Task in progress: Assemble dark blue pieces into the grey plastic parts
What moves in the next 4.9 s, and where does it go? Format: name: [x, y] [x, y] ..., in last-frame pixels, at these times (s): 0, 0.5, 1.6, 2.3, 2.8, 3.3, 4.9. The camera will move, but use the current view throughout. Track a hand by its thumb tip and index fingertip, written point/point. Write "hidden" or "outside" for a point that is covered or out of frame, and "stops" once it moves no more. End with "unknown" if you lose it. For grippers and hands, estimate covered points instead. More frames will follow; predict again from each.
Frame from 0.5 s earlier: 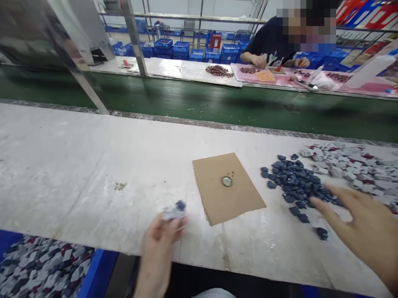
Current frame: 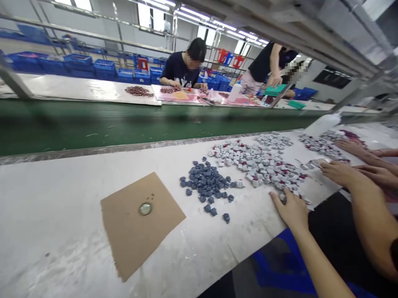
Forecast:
grey plastic part: [282, 197] [221, 239] [97, 287] [94, 281] [92, 279] [92, 290] hidden
dark blue plastic piece: hidden hidden [191, 184] [153, 209] [140, 216] [111, 257] hidden
right hand: [274, 193]/[280, 189] [230, 246]/[217, 225] [191, 187]/[188, 187] [153, 211]/[151, 208] [143, 213]/[138, 216] [112, 257]/[112, 251] [248, 181]/[248, 174]

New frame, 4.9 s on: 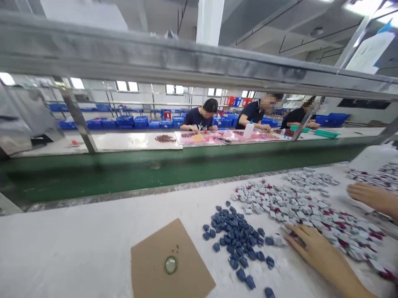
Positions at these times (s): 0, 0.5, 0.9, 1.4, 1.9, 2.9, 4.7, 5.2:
grey plastic part: [291, 234] [284, 231] [234, 267] outside outside outside hidden hidden
dark blue plastic piece: hidden hidden hidden [200, 240] [166, 261] outside hidden hidden
grey plastic part: hidden hidden hidden hidden hidden hidden [292, 237] [256, 256]
right hand: [287, 237]/[286, 227] [271, 236]/[271, 224] [205, 270]/[200, 244] [197, 243]/[194, 245] [171, 261]/[160, 258] outside [289, 239]/[281, 231] [259, 262]/[254, 240]

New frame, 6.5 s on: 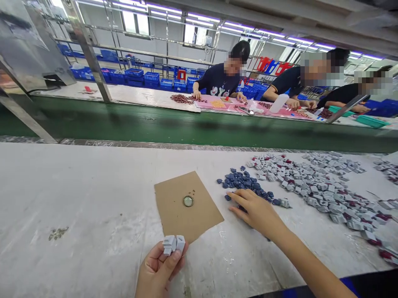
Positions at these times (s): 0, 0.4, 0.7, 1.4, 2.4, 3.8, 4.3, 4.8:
grey plastic part: [173, 244] [151, 238] [148, 236] [152, 238] [152, 239] [167, 245] [185, 249] [194, 265]
dark blue plastic piece: [228, 197] [218, 199] [206, 213] [202, 213] [190, 200] [175, 238] [198, 245] hidden
left hand: [184, 249]/[177, 243] [159, 237]/[155, 236] [156, 234]/[154, 233] [159, 239]/[157, 237] [159, 239]/[157, 238] [180, 244]/[176, 240] [193, 251]/[192, 236] [188, 267]/[196, 241]
right hand: [235, 205]/[229, 196] [225, 202]/[216, 204] [207, 221]/[205, 225] [204, 213]/[198, 211] [188, 202]/[184, 197] [181, 239]/[174, 246] [163, 199]/[155, 228] [173, 207]/[172, 263]

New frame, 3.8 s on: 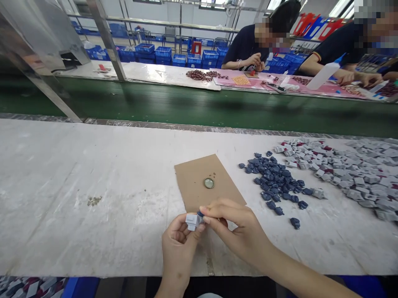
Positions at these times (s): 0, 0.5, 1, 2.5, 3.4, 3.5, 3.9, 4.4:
grey plastic part: [193, 221] [213, 226] [221, 241] [205, 246] [210, 246] [207, 240] [196, 233] [184, 227]
dark blue plastic piece: [201, 215] [226, 225] hidden [225, 235] [226, 240] [223, 236] [225, 202] [208, 183]
left hand: [207, 221]/[201, 217] [221, 229]/[220, 215] [214, 242]/[224, 220] [215, 243]/[208, 231] [223, 253]/[206, 231] [221, 250]/[204, 228] [204, 236]/[196, 224] [189, 231]/[183, 221]
right hand: [209, 217]/[203, 223] [190, 177]/[182, 204] [201, 186]/[202, 238] [228, 238]/[220, 237] [237, 243]/[214, 234] [233, 238]/[215, 230] [229, 205]/[222, 203] [214, 185]/[205, 186]

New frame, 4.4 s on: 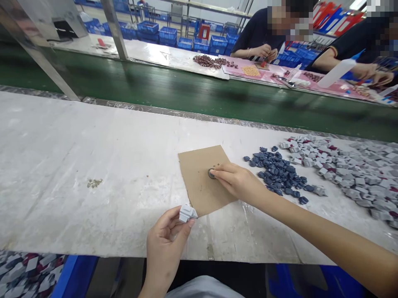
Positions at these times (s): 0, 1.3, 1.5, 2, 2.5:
grey plastic part: [188, 214] [202, 236] [204, 232] [201, 221] [204, 222]
dark blue plastic piece: [213, 172] [216, 225] [216, 224] [218, 219] [220, 218]
left hand: [193, 217]/[187, 208] [209, 231]/[203, 222] [211, 230]/[208, 221] [212, 222]/[205, 215] [217, 227]/[208, 219]
right hand: [219, 175]/[209, 176] [226, 230]/[212, 229] [224, 228]/[214, 230] [217, 209]/[211, 222] [223, 220]/[216, 216]

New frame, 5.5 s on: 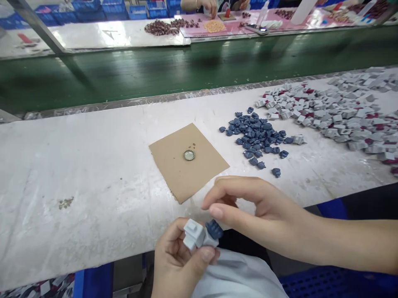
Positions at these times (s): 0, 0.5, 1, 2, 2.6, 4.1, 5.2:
grey plastic part: [198, 235] [195, 234] [190, 230] [196, 228] [195, 239] [212, 237] [195, 227]
dark blue plastic piece: [214, 229] [211, 227] [206, 220] [212, 226] [212, 234] [224, 239] [189, 219]
left hand: [216, 243]/[207, 233] [212, 242]/[200, 239] [205, 236]/[197, 232] [209, 233]/[201, 236] [210, 246]/[199, 241] [225, 243]/[218, 237] [191, 221]/[207, 230]
right hand: [203, 210]/[202, 221] [211, 234]/[195, 226] [212, 226]/[196, 224] [217, 233]/[214, 235] [214, 172]/[203, 192] [191, 190]/[197, 230] [194, 226]/[184, 220]

